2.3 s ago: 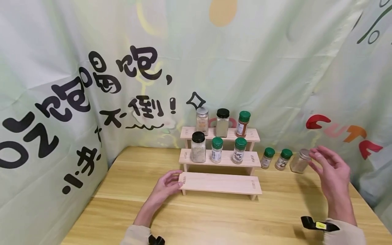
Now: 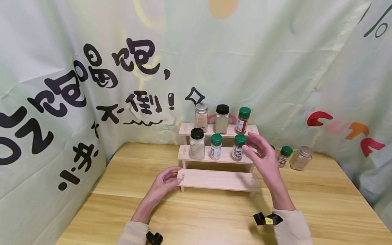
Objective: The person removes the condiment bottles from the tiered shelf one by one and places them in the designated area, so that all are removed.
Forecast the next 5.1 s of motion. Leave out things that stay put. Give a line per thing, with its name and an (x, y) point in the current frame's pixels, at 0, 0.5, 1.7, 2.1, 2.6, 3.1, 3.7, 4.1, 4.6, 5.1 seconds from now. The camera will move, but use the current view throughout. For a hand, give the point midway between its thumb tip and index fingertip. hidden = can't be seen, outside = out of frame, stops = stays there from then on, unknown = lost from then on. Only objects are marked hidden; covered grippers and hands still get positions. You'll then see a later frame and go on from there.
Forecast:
green-capped spice bottle with dark contents: (239, 148) (238, 148) (239, 154) (239, 155) (246, 160) (253, 165) (265, 163) (274, 162) stops
right hand: (251, 140) (246, 139) (245, 146) (245, 147) (252, 153) (260, 158) (272, 158) (282, 157) (286, 157) (284, 159)

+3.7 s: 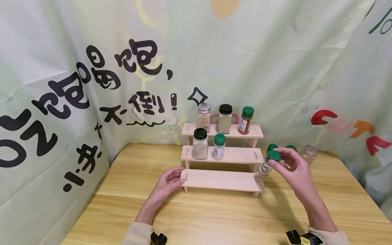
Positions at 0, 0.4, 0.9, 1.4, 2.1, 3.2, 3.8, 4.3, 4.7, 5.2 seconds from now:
green-capped spice bottle with dark contents: (269, 163) (278, 162) (282, 162) (280, 164) (275, 169) stops
right hand: (277, 158) (286, 156) (291, 157) (288, 159) (283, 162) (284, 161) (288, 156) (274, 157) (262, 155) (242, 147)

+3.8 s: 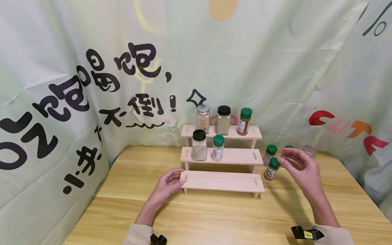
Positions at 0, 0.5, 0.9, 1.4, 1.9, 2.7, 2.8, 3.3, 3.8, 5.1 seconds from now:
green-capped spice bottle with white contents: (218, 148) (218, 148) (218, 148) (218, 148) (218, 148) (217, 148) (217, 148) (220, 149) (225, 155) (252, 164)
right hand: (287, 157) (272, 158) (260, 155) (240, 148) (227, 144) (221, 141) (221, 141) (225, 142) (231, 148) (261, 158)

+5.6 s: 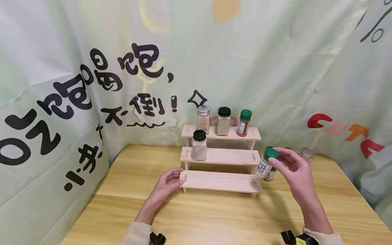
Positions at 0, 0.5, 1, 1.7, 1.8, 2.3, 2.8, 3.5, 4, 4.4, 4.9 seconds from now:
green-capped spice bottle with white contents: (266, 162) (275, 161) (288, 160) (298, 161) (298, 162) (295, 165) (290, 169) (288, 172) stops
right hand: (277, 156) (285, 155) (299, 154) (310, 156) (310, 156) (307, 160) (301, 164) (298, 167) (299, 165) (308, 161) (299, 157)

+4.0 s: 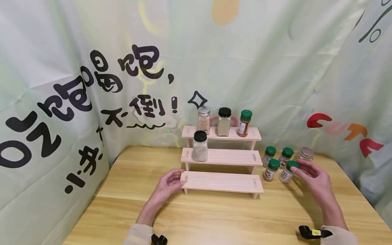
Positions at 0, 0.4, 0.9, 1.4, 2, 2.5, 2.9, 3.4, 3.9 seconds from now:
right hand: (300, 164) (308, 161) (299, 156) (275, 157) (251, 158) (233, 148) (219, 139) (208, 134) (203, 136)

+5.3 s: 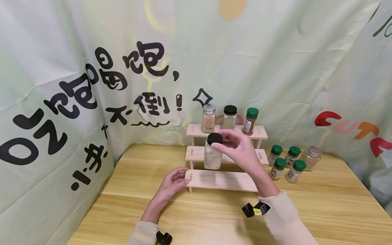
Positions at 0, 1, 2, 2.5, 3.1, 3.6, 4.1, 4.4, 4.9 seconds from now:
black-capped glass jar of white seasoning: (213, 152) (237, 164) (259, 170) (273, 165) (294, 164) (315, 161) (329, 163) (329, 165) (324, 168)
right hand: (218, 140) (246, 152) (270, 159) (283, 157) (307, 153) (330, 150) (345, 152) (343, 154) (336, 157)

